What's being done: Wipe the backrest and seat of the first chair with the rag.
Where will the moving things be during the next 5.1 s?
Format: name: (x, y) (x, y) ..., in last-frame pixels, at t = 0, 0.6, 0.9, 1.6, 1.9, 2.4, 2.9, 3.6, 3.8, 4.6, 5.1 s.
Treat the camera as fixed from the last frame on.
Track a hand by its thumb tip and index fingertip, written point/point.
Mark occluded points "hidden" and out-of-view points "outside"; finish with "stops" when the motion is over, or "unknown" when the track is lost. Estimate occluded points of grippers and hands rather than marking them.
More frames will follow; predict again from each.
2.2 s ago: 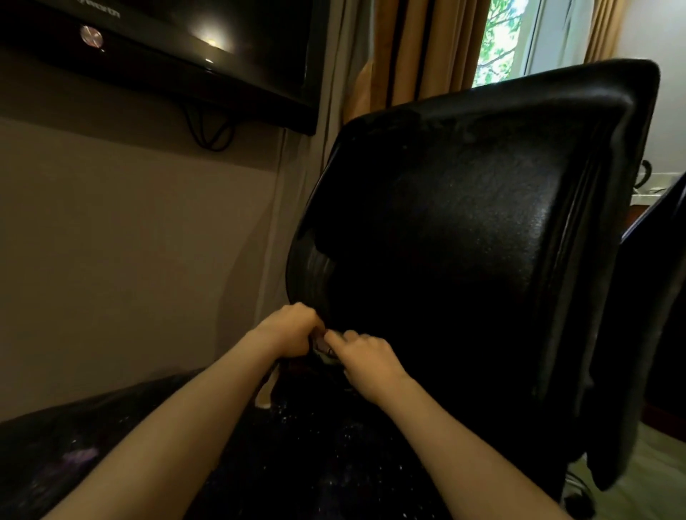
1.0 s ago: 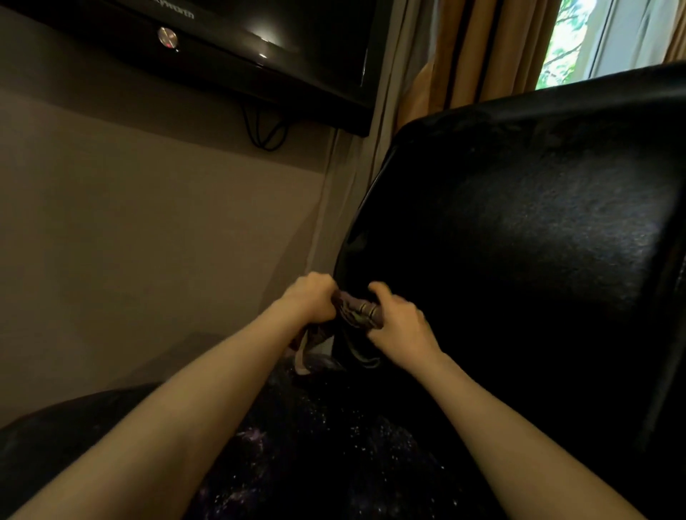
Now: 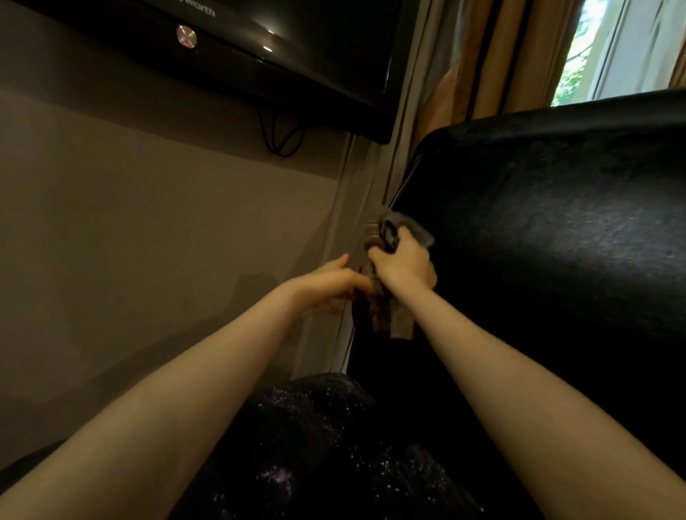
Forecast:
grey-brown rag with white tag: (388, 241) (383, 305) (389, 318) (419, 323) (400, 351) (435, 379) (526, 263) (481, 351) (391, 407) (377, 355) (337, 311)
left hand: (372, 290)/(352, 254) (325, 312)/(319, 307) (319, 301)/(313, 299) (351, 320)/(337, 306) (332, 325)/(325, 323) (335, 332)/(328, 316) (444, 308)/(437, 255) (415, 363)/(415, 346) (377, 417)/(387, 398) (314, 399)/(310, 391) (318, 390)/(318, 380)
right hand: (372, 245)/(397, 227) (343, 316)/(342, 309) (348, 324)/(345, 318) (395, 343)/(393, 343) (354, 366)/(346, 334) (379, 387)/(374, 369) (464, 277)/(460, 253) (447, 408)/(442, 369) (393, 417)/(397, 392) (366, 373)/(367, 364) (344, 319)/(340, 302)

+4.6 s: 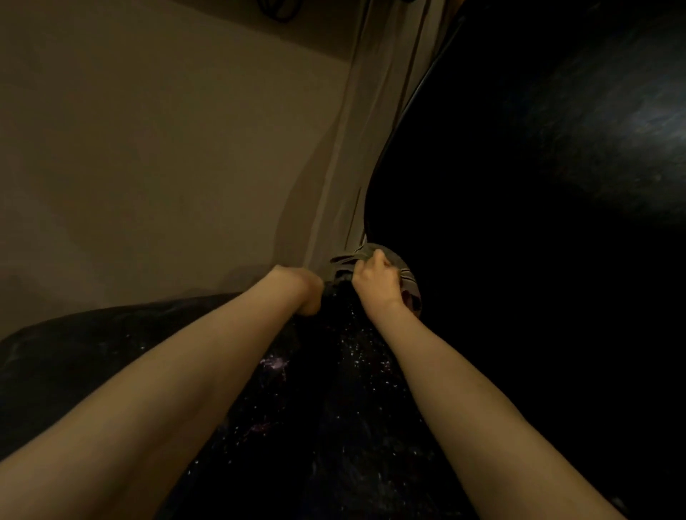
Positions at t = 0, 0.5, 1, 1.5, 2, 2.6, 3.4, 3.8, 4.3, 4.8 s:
grey-brown rag with white tag: (384, 263) (341, 212) (399, 274) (416, 316) (425, 283) (533, 415) (609, 449) outside (678, 422) outside
left hand: (314, 300)/(310, 294) (317, 290)/(318, 283) (313, 285)/(314, 275) (324, 297)/(322, 287) (367, 304)/(365, 297) (441, 351)/(440, 336) outside/(590, 441) outside (672, 462)/(676, 397) outside
right hand: (370, 279)/(372, 271) (349, 221)/(344, 202) (368, 269)/(370, 265) (425, 324)/(432, 306) (437, 298)/(434, 270) (549, 425)/(561, 389) outside/(643, 497) outside (669, 495)/outside outside

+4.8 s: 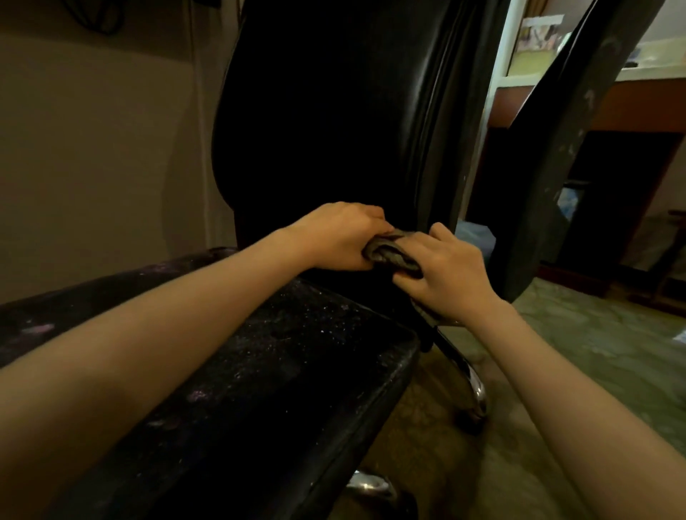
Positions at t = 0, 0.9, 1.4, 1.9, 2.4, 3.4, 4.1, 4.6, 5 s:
grey-brown rag with white tag: (391, 253) (384, 299) (367, 293) (327, 337) (356, 316) outside (239, 377) (369, 352) (433, 354)
left hand: (383, 255)/(398, 228) (373, 297)/(378, 274) (315, 409)/(303, 387) (280, 421)/(296, 375) (209, 398)/(247, 344) outside outside outside outside
right hand: (393, 270)/(394, 249) (391, 306)/(386, 283) (389, 307)/(389, 285) (345, 356)/(347, 337) (375, 343)/(381, 321) outside/(60, 479) (238, 405)/(262, 385) (378, 384)/(372, 367) (420, 396)/(433, 365)

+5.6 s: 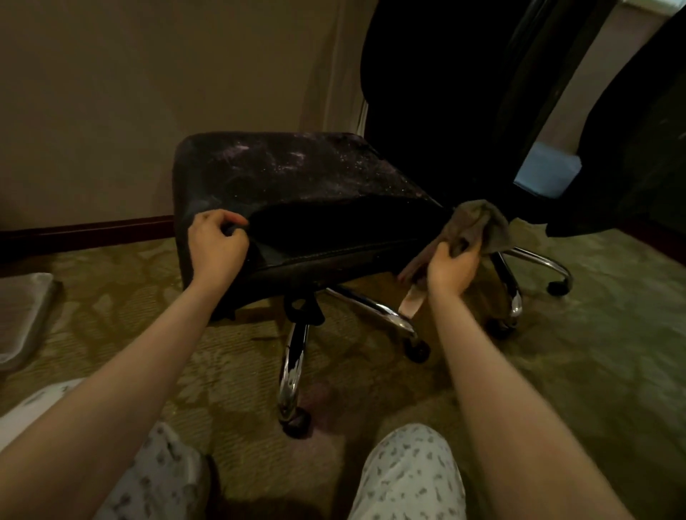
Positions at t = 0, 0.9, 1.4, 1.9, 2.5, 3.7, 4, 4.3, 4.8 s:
grey-brown rag with white tag: (472, 231) (308, 264) (225, 271) (294, 174) (169, 267) (118, 263) (176, 206) (146, 238) (388, 175)
left hand: (235, 229)/(246, 220) (195, 239)/(198, 212) (189, 265)/(199, 274) (179, 242)/(186, 252) (156, 239)/(178, 254) (87, 247)/(107, 250) (117, 214)/(132, 217) (85, 212)/(100, 192) (351, 193)/(362, 193)
right hand: (446, 241)/(472, 229) (284, 289)/(300, 269) (200, 312)/(219, 282) (286, 182)/(303, 181) (131, 231)/(169, 226) (105, 260)/(133, 247) (180, 214)/(198, 206) (124, 213)/(149, 218) (384, 164)/(402, 166)

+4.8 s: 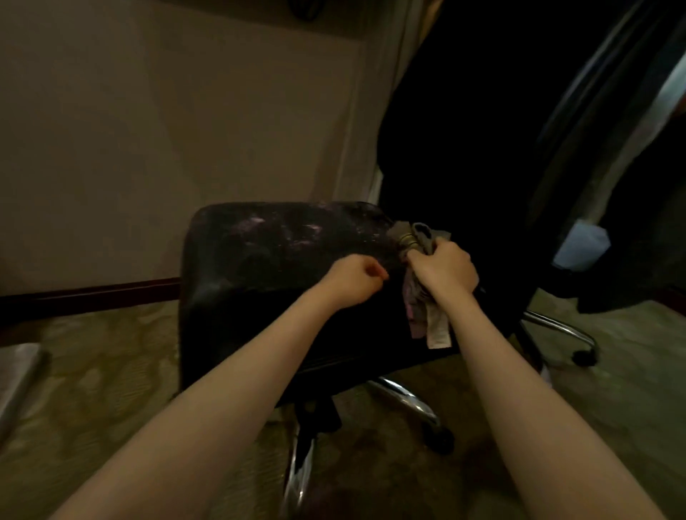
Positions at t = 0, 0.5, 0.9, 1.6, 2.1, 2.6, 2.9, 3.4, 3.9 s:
grey-brown rag with white tag: (416, 257) (444, 259) (507, 232) (469, 270) (391, 240) (446, 256) (390, 247) (415, 254) (415, 250)
left hand: (378, 278)/(388, 277) (371, 308)/(385, 305) (427, 312)/(432, 306) (420, 311)/(432, 305) (368, 307)/(368, 303) (365, 305)/(368, 300) (363, 290)/(372, 282) (291, 303)/(297, 297) (294, 296)/(306, 295)
right hand: (412, 247)/(430, 247) (449, 268)/(459, 264) (510, 259)/(520, 244) (472, 276)/(480, 278) (389, 241)/(404, 249) (441, 262)/(459, 268) (392, 252)/(400, 262) (405, 251)/(421, 255) (398, 254)/(421, 260)

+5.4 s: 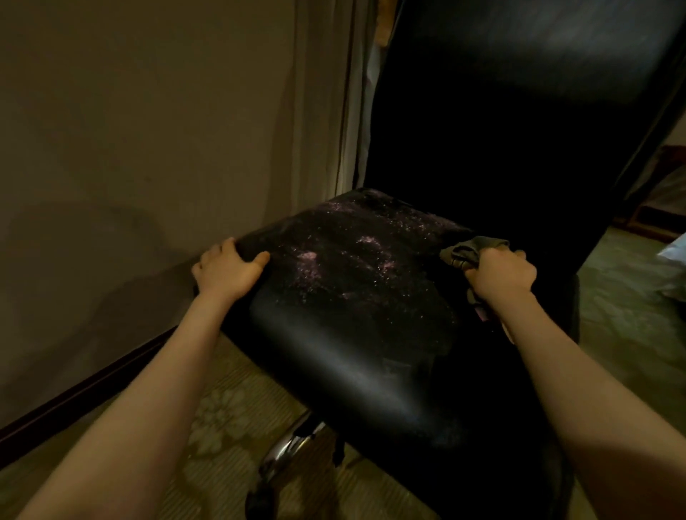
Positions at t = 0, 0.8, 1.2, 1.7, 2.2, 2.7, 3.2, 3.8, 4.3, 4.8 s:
grey-brown rag with white tag: (472, 257) (396, 279) (473, 287) (394, 266) (457, 312) (491, 312) (442, 355) (637, 446) (637, 485) (559, 473)
black leather office chair with stained seat: (429, 236) (415, 230) (417, 231) (418, 227) (416, 239) stops
left hand: (268, 250)/(234, 240) (282, 299)/(225, 296) (283, 295)/(220, 291) (275, 293)/(219, 296) (270, 292)/(219, 296) (402, 339)/(400, 314) (421, 391)/(428, 324) (428, 454)/(427, 388) (425, 455)/(427, 382) (478, 463)/(451, 361)
right hand: (472, 263)/(488, 254) (393, 278)/(402, 262) (475, 287)/(490, 285) (394, 262)/(412, 257) (455, 318)/(474, 311) (490, 328)/(505, 316) (418, 399)/(445, 364) (601, 485)/(632, 460) outside/(649, 497) outside/(576, 494)

